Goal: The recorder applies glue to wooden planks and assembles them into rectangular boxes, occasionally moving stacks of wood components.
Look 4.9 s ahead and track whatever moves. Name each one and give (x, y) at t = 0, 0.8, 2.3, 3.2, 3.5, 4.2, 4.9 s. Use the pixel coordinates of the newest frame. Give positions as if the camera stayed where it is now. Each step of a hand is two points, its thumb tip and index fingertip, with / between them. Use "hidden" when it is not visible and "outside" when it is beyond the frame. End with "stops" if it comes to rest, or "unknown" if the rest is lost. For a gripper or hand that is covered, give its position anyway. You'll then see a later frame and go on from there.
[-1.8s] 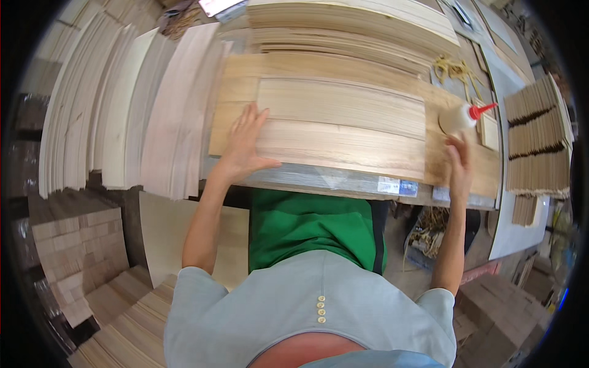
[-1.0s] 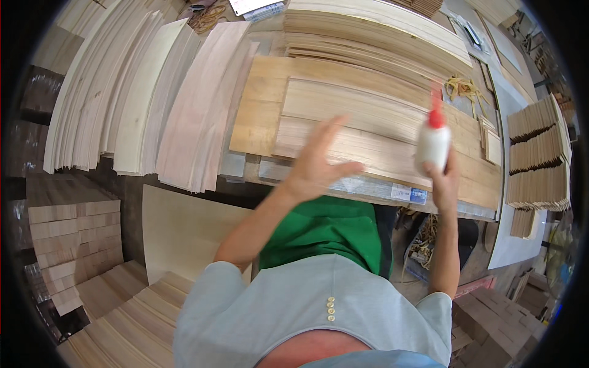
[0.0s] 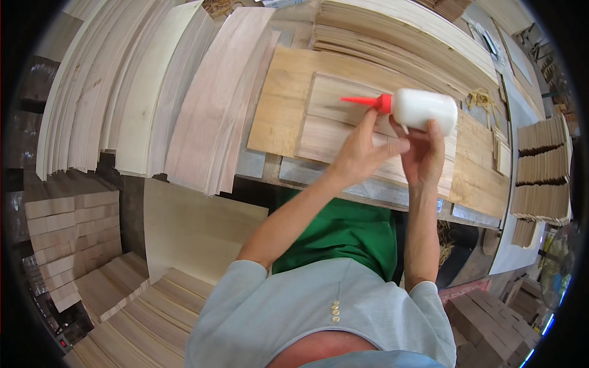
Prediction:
white glue bottle with red nozzle: (419, 109) (372, 60) (470, 114) (486, 144) (391, 103) (375, 102) (471, 155)
left hand: (404, 143)/(393, 106) (324, 169)/(319, 110) (314, 165)/(316, 109) (317, 161)/(314, 93) (320, 164)/(313, 93) (318, 163)/(312, 92) (309, 159)/(308, 93)
right hand: (433, 122)/(426, 101) (372, 62)/(377, 50) (468, 121)/(478, 104) (492, 150)/(491, 135) (393, 111)/(398, 88) (370, 111)/(384, 81) (469, 163)/(480, 143)

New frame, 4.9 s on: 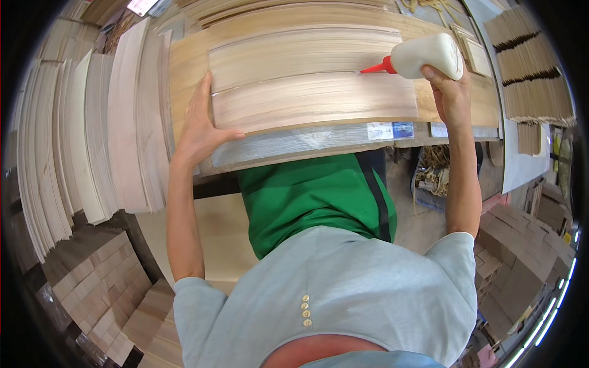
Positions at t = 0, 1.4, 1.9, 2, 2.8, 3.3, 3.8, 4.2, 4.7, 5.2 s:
white glue bottle with red nozzle: (421, 58) (454, 56) (454, 62) (457, 65) (465, 107) (469, 133) (327, 26) (197, 77) (207, 67) (206, 31)
left hand: (239, 136)/(208, 73) (300, 127)/(306, 57) (297, 127)/(304, 58) unknown
right hand: (424, 68)/(431, 42) (461, 57)/(460, 51) (459, 63)/(461, 57) (462, 67)/(464, 60) (471, 111)/(475, 101) (476, 139)/(479, 126) (340, 32)/outside (215, 78)/(201, 58) (224, 71)/(208, 49) (220, 35)/(208, 10)

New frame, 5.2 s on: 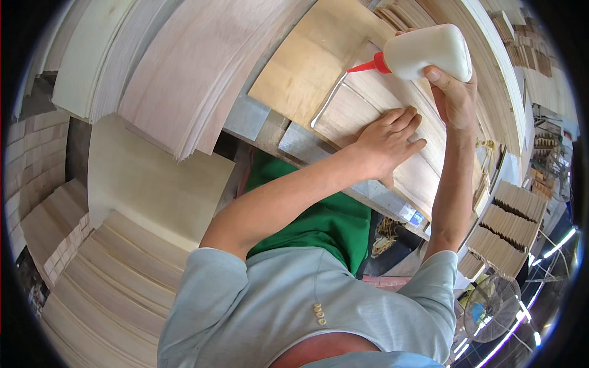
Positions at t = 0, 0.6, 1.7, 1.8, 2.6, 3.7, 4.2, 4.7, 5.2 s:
white glue bottle with red nozzle: (423, 53) (437, 43) (468, 181) (467, 181) (478, 191) stops
thin pinkish plywood sheet: (189, 69) (189, 69) outside outside (432, 182) (412, 132) (419, 142) (422, 143) (418, 139)
small square wooden end piece: (480, 199) (480, 199) (480, 199) (480, 199) (480, 199) (480, 199) (480, 199) (476, 191) (465, 218)
left hand: (387, 177)/(422, 140) (383, 177)/(417, 140) (244, 38)/outside (234, 38)/outside (360, 192)/(395, 153) (348, 69)/(349, 57) (382, 101)/(393, 90) (405, 118)/(410, 112) (404, 115)/(407, 106)
right hand: (426, 70)/(429, 34) (433, 53)/(448, 31) (468, 177)/(475, 166) (468, 171)/(475, 159) (461, 200)/(475, 193) (453, 185)/(457, 177) (455, 191)/(462, 181) (469, 195)/(480, 204) (467, 234)/(468, 226)

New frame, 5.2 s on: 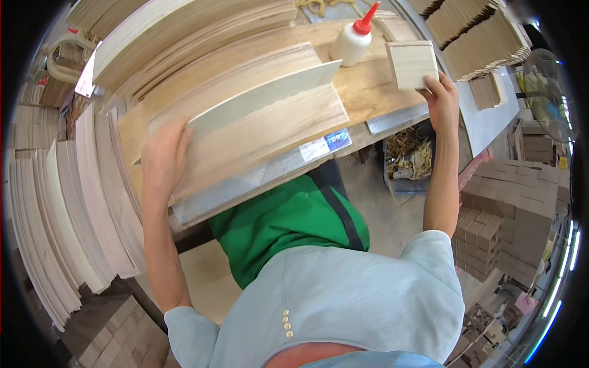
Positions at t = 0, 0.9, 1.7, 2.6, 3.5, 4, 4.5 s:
small square wooden end piece: (412, 65) (357, 87) (350, 90) (348, 97) (365, 85) (360, 88) (355, 92)
small square wooden end piece: (396, 29) (396, 29) (396, 29) (402, 29) (149, 190) (151, 181) (157, 180)
left hand: (186, 131)/(185, 122) (187, 128)/(186, 120) (189, 134)/(188, 122) (191, 184)/(171, 154) (151, 207)/(142, 197) (154, 199)/(148, 188) (160, 197)/(152, 185)
right hand: (425, 75)/(421, 68) (365, 101)/(371, 83) (357, 105)/(364, 87) (400, 44)/(424, 31) (372, 87)/(370, 63) unknown

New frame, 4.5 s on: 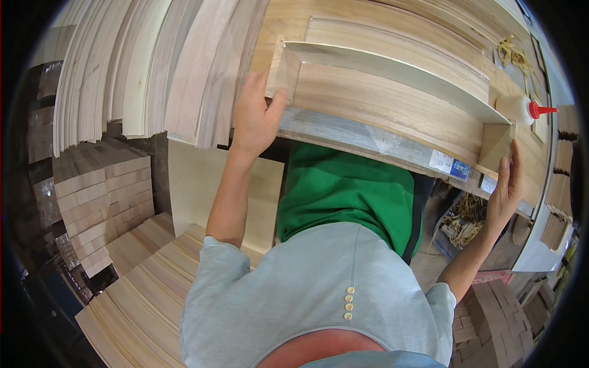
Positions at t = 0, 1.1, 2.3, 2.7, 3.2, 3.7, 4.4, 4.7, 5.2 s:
long grooved wooden plank: (407, 50) (407, 49) (411, 131) (431, 100) (435, 100) (411, 94) (399, 87) (402, 88) (403, 93)
small square wooden end piece: (495, 148) (511, 144) (511, 144) hidden hidden hidden hidden hidden hidden
left hand: (283, 89)/(281, 73) (366, 37)/(370, 14) (298, 157)/(353, 55) (334, 112)/(387, 50) (345, 110)/(399, 56) (324, 100)/(373, 36) (269, 102)/(299, 31) (272, 109)/(298, 35) (279, 51)/(302, 59)
right hand: (506, 159)/(513, 142) (526, 213)/(534, 197) (469, 197)/(505, 142) (501, 189)/(536, 126) (494, 180)/(515, 121) (502, 189)/(514, 127) (496, 187)/(514, 123) (496, 186)/(512, 123) (516, 146)/(501, 137)

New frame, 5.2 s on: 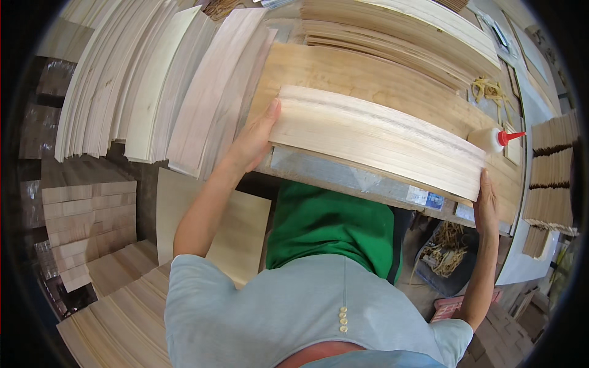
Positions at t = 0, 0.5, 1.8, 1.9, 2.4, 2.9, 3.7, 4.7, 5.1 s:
long grooved wooden plank: (382, 136) (383, 138) (375, 153) (370, 156) (376, 159) (387, 161) (382, 160) stops
long grooved wooden plank: hidden hidden (384, 104) (388, 96) (389, 103) (394, 102) stops
thin pinkish plywood sheet: hidden hidden (385, 113) (383, 121) (384, 131) (394, 134) (388, 131) stops
small square wooden end piece: hidden hidden (275, 81) (270, 83) (282, 99) (286, 94) stops
yellow rubber band: hidden hidden hidden hidden hidden hidden (482, 88) (404, 171) (376, 145)
left hand: (278, 99)/(295, 106) (273, 102)/(292, 111) (264, 102)/(271, 83) (262, 117)/(270, 66) (277, 142)/(284, 78) (276, 116)/(271, 75) (219, 132)/(220, 107) (307, 140)/(317, 112) (278, 99)/(277, 72)
right hand: (486, 172)/(473, 167) (486, 169)/(469, 165) (488, 194)/(476, 154) (476, 204)/(481, 146) (464, 204)/(481, 145) (470, 194)/(479, 153) (479, 88)/(481, 96) (477, 192)/(476, 183) (480, 161)/(483, 141)

